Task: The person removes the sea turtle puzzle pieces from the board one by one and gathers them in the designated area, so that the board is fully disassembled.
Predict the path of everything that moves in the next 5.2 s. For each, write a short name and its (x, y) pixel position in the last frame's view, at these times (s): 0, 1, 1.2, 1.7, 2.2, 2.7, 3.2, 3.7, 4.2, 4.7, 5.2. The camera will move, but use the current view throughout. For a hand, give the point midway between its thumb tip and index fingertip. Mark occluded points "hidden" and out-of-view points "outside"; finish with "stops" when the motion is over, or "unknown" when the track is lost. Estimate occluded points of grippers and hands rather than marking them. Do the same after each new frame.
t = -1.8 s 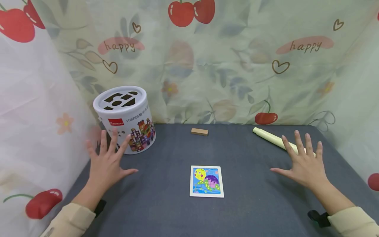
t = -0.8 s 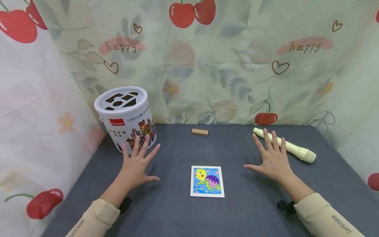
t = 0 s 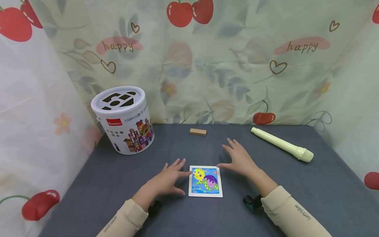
blue and yellow corner puzzle piece: (197, 172) (196, 172) (196, 172) (195, 172) (195, 172) (195, 172) (196, 171) (198, 171) (211, 165) (223, 164) (228, 165)
left hand: (189, 181) (198, 186) (198, 186) unknown
right hand: (219, 154) (195, 167) (195, 168) (195, 168) (195, 168) (195, 167) (196, 167) (196, 166) (209, 161) (221, 161) (226, 161)

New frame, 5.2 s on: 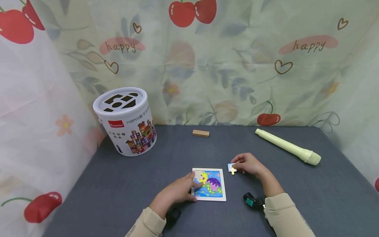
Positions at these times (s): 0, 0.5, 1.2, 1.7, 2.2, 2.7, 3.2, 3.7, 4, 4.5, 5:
right hand: (230, 163) (231, 163) (231, 161) (216, 163) (205, 167) (204, 169) stops

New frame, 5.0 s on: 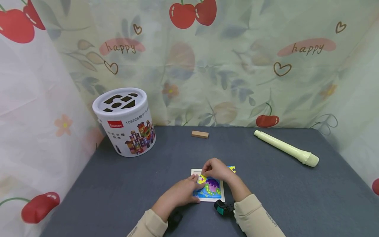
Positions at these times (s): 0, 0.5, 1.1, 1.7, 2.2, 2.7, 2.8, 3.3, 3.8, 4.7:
yellow and blue turtle-face puzzle piece: (204, 175) (205, 175) (205, 175) (205, 174) (205, 173) (209, 171) (212, 170) (231, 169) (242, 168) (243, 169)
right hand: (203, 172) (203, 170) (202, 170) (205, 170) (205, 170) (210, 165) (212, 165) (229, 162) (239, 163) (241, 164)

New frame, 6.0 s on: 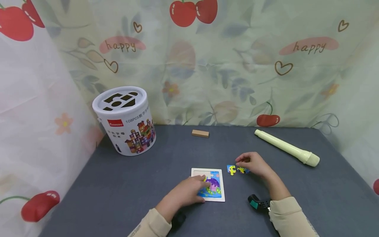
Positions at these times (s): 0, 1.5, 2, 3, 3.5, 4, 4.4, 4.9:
blue and pink corner puzzle piece: (215, 175) (215, 175) (215, 175) (218, 172) (231, 170) (244, 169) (251, 168) (257, 169)
right hand: (235, 161) (213, 170) (212, 170) (217, 167) (229, 165) (241, 164) (249, 163) (254, 163)

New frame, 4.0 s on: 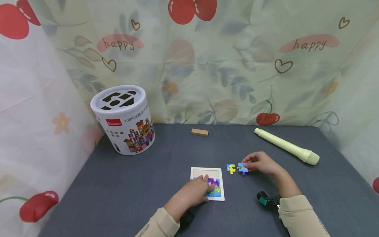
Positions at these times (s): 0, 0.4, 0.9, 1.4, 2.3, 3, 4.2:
blue and pink corner puzzle piece: (243, 168) (251, 167) (257, 168) (257, 168) (257, 168) (257, 168) hidden
right hand: (241, 163) (248, 162) (254, 162) (254, 163) (254, 163) (254, 161) (224, 165)

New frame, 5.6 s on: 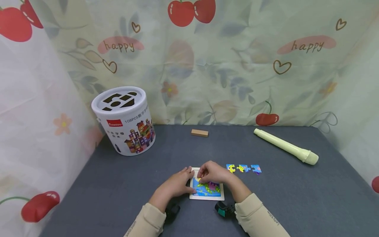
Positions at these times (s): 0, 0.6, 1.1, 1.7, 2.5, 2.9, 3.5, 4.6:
blue edge puzzle piece with yellow patch: (197, 182) (197, 182) (197, 181) (199, 181) (206, 180) (219, 179) (230, 178) (232, 179)
right hand: (199, 178) (200, 177) (199, 177) (200, 177) (208, 175) (219, 174) (231, 173) (232, 174)

